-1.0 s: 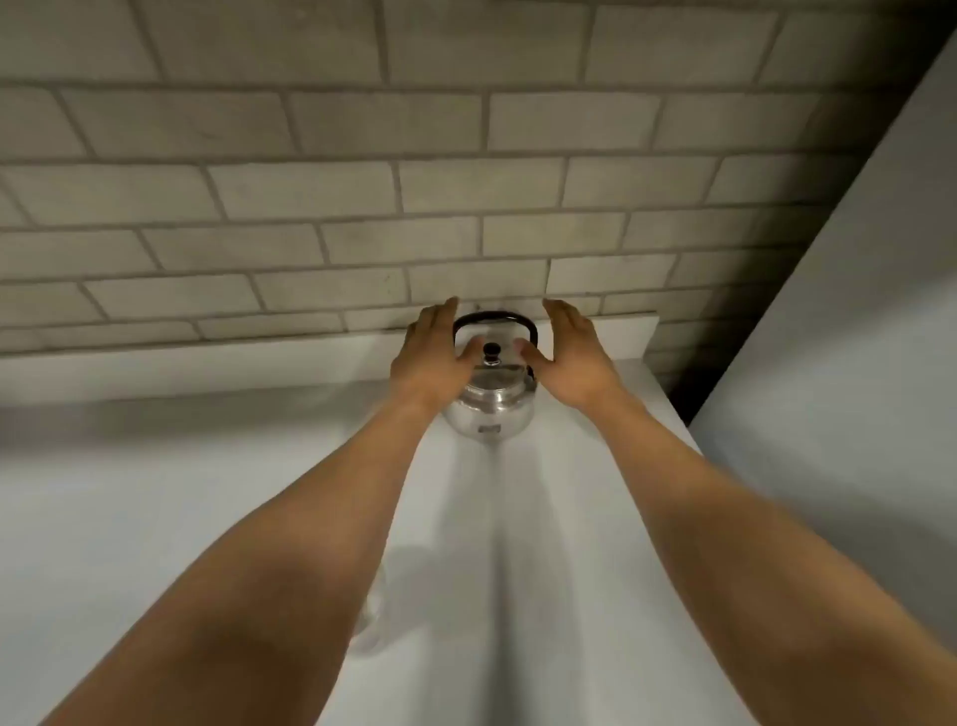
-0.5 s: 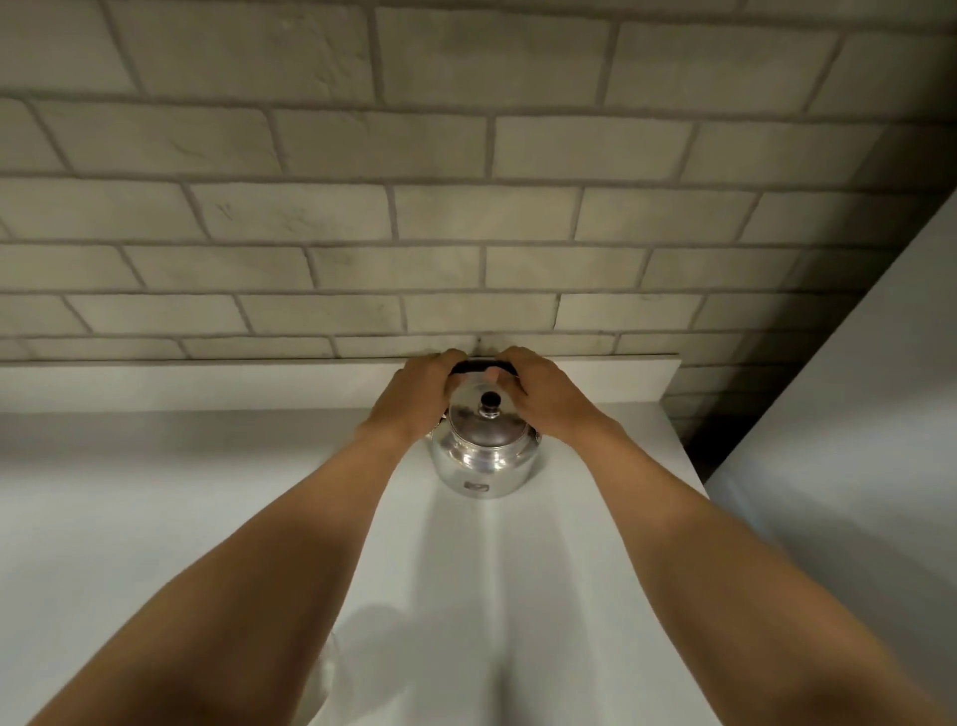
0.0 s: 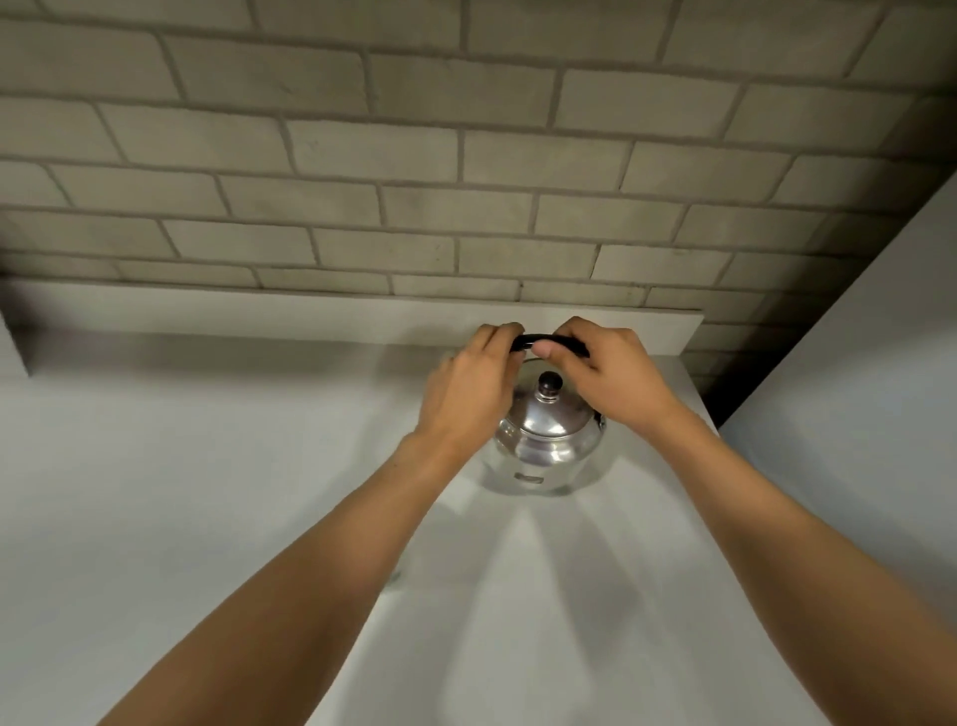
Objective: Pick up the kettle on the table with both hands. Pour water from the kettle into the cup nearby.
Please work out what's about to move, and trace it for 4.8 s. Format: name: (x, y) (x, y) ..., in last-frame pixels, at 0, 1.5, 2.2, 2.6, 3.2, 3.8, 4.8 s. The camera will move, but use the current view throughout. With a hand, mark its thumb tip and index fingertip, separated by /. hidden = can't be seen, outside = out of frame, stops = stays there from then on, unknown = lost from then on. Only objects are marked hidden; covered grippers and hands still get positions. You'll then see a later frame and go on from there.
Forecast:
silver kettle with black handle: (544, 425) (519, 550) (526, 535) (537, 529) (540, 527) (542, 524) (528, 521)
left hand: (521, 350)/(518, 327) (510, 566)/(472, 487) (509, 549)/(464, 475) (511, 545)/(469, 470) (512, 542)/(466, 467) (511, 542)/(469, 466) (488, 542)/(457, 464)
right hand: (540, 339)/(552, 353) (385, 467)/(415, 439) (346, 475)/(394, 444) (351, 464)/(401, 434) (348, 470)/(393, 428) (350, 467)/(396, 425) (336, 462)/(389, 420)

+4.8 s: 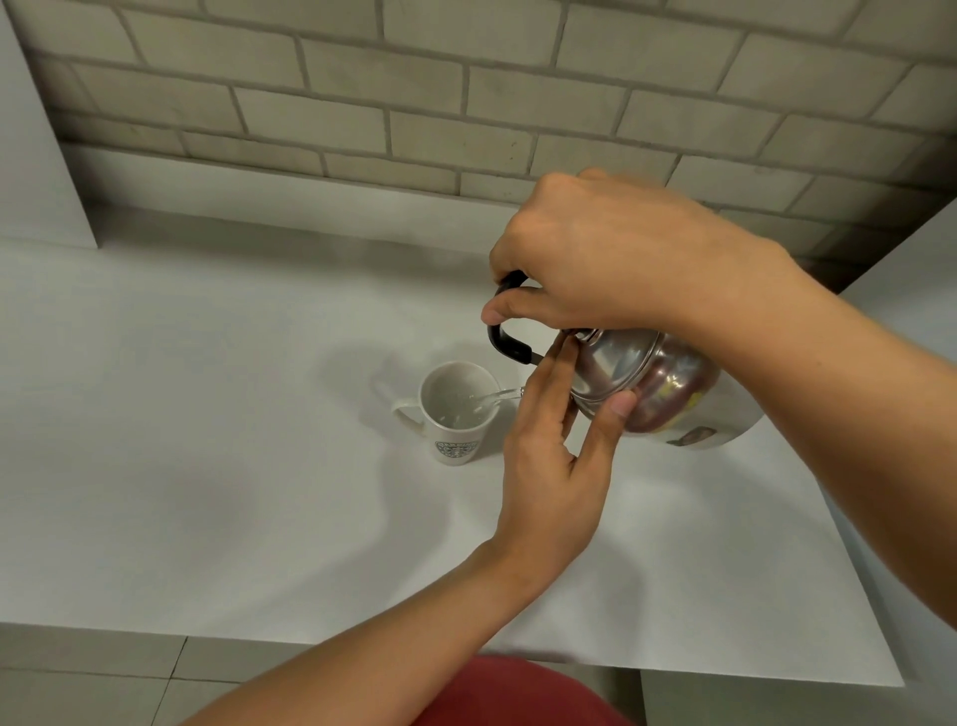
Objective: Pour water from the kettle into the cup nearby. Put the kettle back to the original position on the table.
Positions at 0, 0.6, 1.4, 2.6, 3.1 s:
silver kettle with black handle: (652, 370) (648, 379) (639, 406) (559, 265) (557, 267)
left hand: (614, 386)/(573, 327) (610, 395)/(574, 332) (606, 335)/(608, 283) (541, 208)/(545, 190) (545, 215)/(537, 183)
right hand: (477, 304)/(516, 278) (486, 298)/(516, 283) (654, 311)/(651, 300) (610, 225)/(601, 226) (604, 240)/(608, 215)

